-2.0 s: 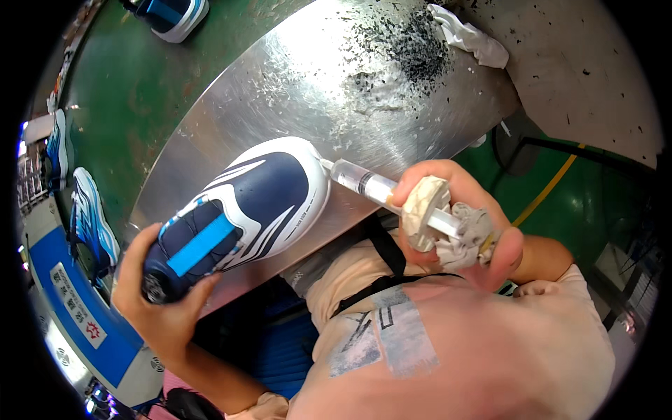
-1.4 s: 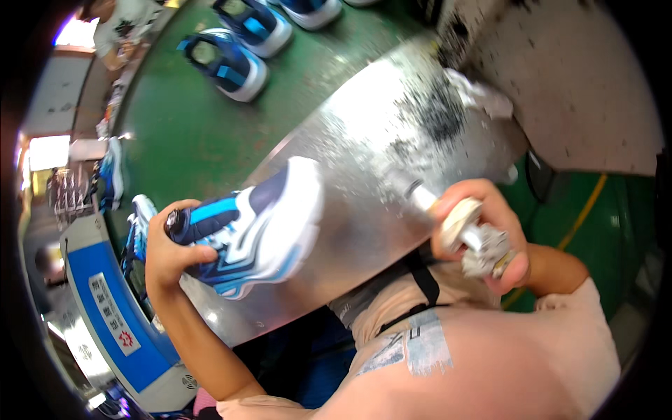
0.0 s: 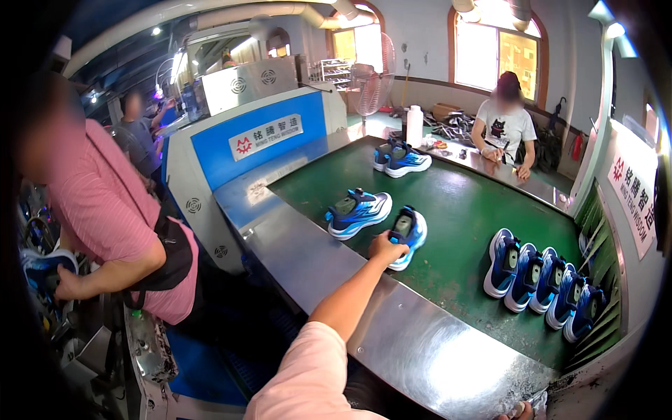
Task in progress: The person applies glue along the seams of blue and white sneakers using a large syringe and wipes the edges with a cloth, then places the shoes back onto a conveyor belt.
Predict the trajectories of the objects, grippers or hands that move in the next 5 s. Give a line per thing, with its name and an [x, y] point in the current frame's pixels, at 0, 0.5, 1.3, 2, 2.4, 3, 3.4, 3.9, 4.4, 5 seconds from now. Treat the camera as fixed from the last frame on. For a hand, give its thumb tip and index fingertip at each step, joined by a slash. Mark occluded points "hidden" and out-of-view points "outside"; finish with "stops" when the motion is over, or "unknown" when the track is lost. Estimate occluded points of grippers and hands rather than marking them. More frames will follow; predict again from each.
large glue syringe with cloth-wrapped grip: [525, 409] [534, 392] [527, 401] [519, 352] [454, 317] [520, 350] [460, 389] outside hidden hidden
blue and white sneaker: [406, 236] [434, 314] [426, 328] [391, 393] [424, 401] [443, 410] [393, 377] outside outside outside
left hand: [407, 249]/[391, 231] [443, 366]/[431, 324] [427, 343]/[442, 326] outside outside outside outside outside outside outside/[542, 415]
right hand: [507, 398]/[524, 384] [533, 373]/[539, 363] [529, 396]/[534, 387] [607, 310]/[529, 323] [523, 249]/[439, 298] [613, 256]/[525, 318] [537, 396]/[457, 386] unknown

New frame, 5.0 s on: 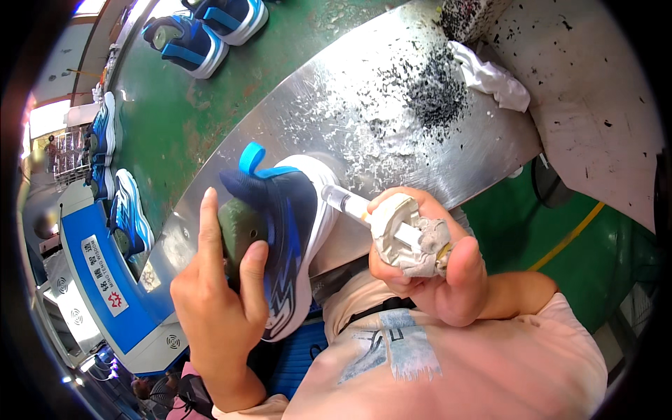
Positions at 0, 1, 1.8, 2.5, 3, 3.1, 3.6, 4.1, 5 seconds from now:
large glue syringe with cloth-wrapped grip: [380, 220] [312, 231] [160, 316] [206, 353] [199, 352] [193, 354] [186, 336] [195, 331] [345, 254]
blue and white sneaker: [278, 241] [202, 337] [187, 327] [186, 331] [171, 325] [170, 323] [155, 305] [144, 298] [106, 194]
left hand: [255, 244]/[213, 190] [236, 318]/[204, 292] [214, 342]/[208, 344] [209, 349]/[192, 347] [190, 339]/[160, 338] [187, 338]/[156, 335] [161, 315]/[138, 283] [154, 296]/[146, 265] [141, 203]/[129, 205]
right hand: [496, 237]/[368, 203] [332, 209]/[285, 216] [124, 293]/[167, 311] [163, 399]/[212, 343] [187, 406]/[209, 340] [173, 402]/[210, 342] [189, 398]/[197, 326] [209, 391]/[200, 328] [333, 298]/[348, 255]

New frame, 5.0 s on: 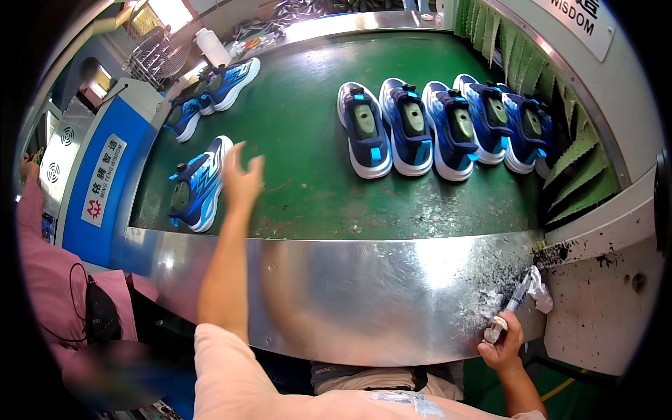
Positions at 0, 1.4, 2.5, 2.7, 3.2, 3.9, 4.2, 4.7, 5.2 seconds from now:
large glue syringe with cloth-wrapped grip: [508, 310] [498, 258] [509, 195] [441, 142] [421, 93] [477, 242] [471, 249] [413, 198] [417, 179]
blue and white sneaker: [200, 186] [321, 253] [350, 240] [351, 196] [343, 156] [313, 243] [317, 259] [312, 249] [311, 228]
left hand: [255, 154]/[231, 141] [281, 267]/[297, 204] [404, 251]/[400, 218] [398, 196]/[390, 160] [389, 148]/[374, 102] [365, 255]/[360, 227] [366, 271]/[363, 246] [364, 261]/[363, 227] [363, 234]/[362, 197]
right hand: [476, 349]/[502, 314] [520, 260]/[496, 269] [508, 184]/[505, 168] [443, 121]/[442, 108] [401, 77]/[405, 67] [474, 236]/[476, 216] [469, 248]/[472, 225] [420, 195]/[416, 173] [424, 183]/[424, 162]

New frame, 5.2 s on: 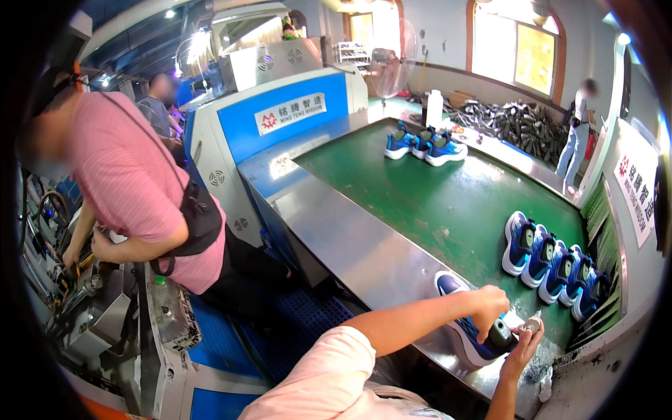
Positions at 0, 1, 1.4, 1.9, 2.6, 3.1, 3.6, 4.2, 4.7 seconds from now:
large glue syringe with cloth-wrapped grip: [528, 325] [543, 388] [501, 288] [512, 306] [500, 340] [384, 363] [333, 304] [361, 318] [346, 315]
blue and white sneaker: [475, 318] [423, 361] [441, 372] [472, 395] [423, 361] [345, 311] [311, 259] [338, 264] [347, 285]
left hand: [478, 340]/[492, 316] [426, 402]/[443, 398] outside/[466, 414] outside [421, 416]/[436, 408] [325, 328]/[337, 325] [292, 254]/[310, 242] [332, 262]/[372, 232] [384, 274]/[395, 243]
right hand: [533, 330]/[538, 316] [569, 391]/[543, 383] [558, 244]/[495, 272] [567, 247]/[504, 289] [586, 314]/[497, 335] [429, 382]/[383, 367] [352, 324]/[334, 307] [369, 357]/[364, 315] [329, 348]/[359, 321]

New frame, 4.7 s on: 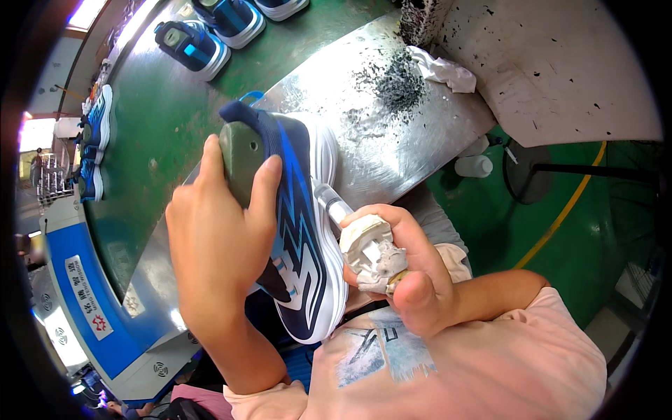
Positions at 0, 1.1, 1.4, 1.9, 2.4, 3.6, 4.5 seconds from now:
large glue syringe with cloth-wrapped grip: [357, 233] [378, 230] [496, 167] [504, 143] [461, 149] [459, 93] hidden
blue and white sneaker: [289, 220] [322, 263] [325, 246] [314, 213] [286, 164] [169, 68] [169, 68]
left hand: [270, 160]/[219, 142] [330, 307]/[317, 314] [320, 297]/[287, 292] [308, 270]/[242, 242] [259, 206]/[213, 158] [193, 99]/[165, 95] [235, 76]/[217, 89]
right hand: [449, 275]/[353, 202] [489, 203]/[390, 208] [608, 112]/[487, 168] [598, 125]/[482, 151] [567, 183]/[443, 146] [473, 130]/[459, 94] [376, 47]/[361, 11]

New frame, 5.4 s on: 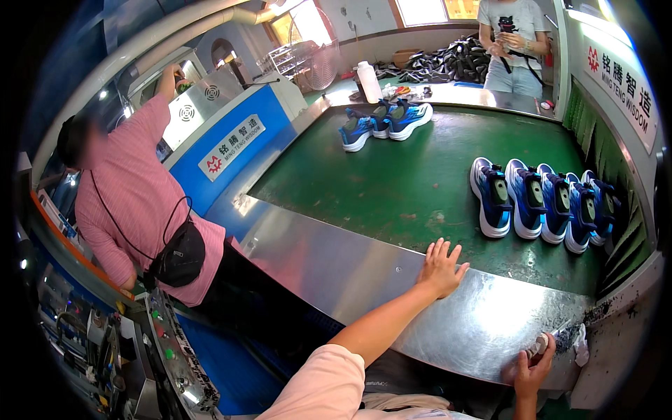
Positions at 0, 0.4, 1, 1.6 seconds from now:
large glue syringe with cloth-wrapped grip: [538, 346] [541, 342] [536, 340] [519, 340]
left hand: [468, 262]/[457, 242] [462, 262]/[452, 242] [454, 261]/[445, 247] [448, 257]/[439, 244]
right hand: [524, 347]/[545, 325] [522, 351]/[545, 328] [512, 350]/[539, 330] [500, 348]/[526, 327]

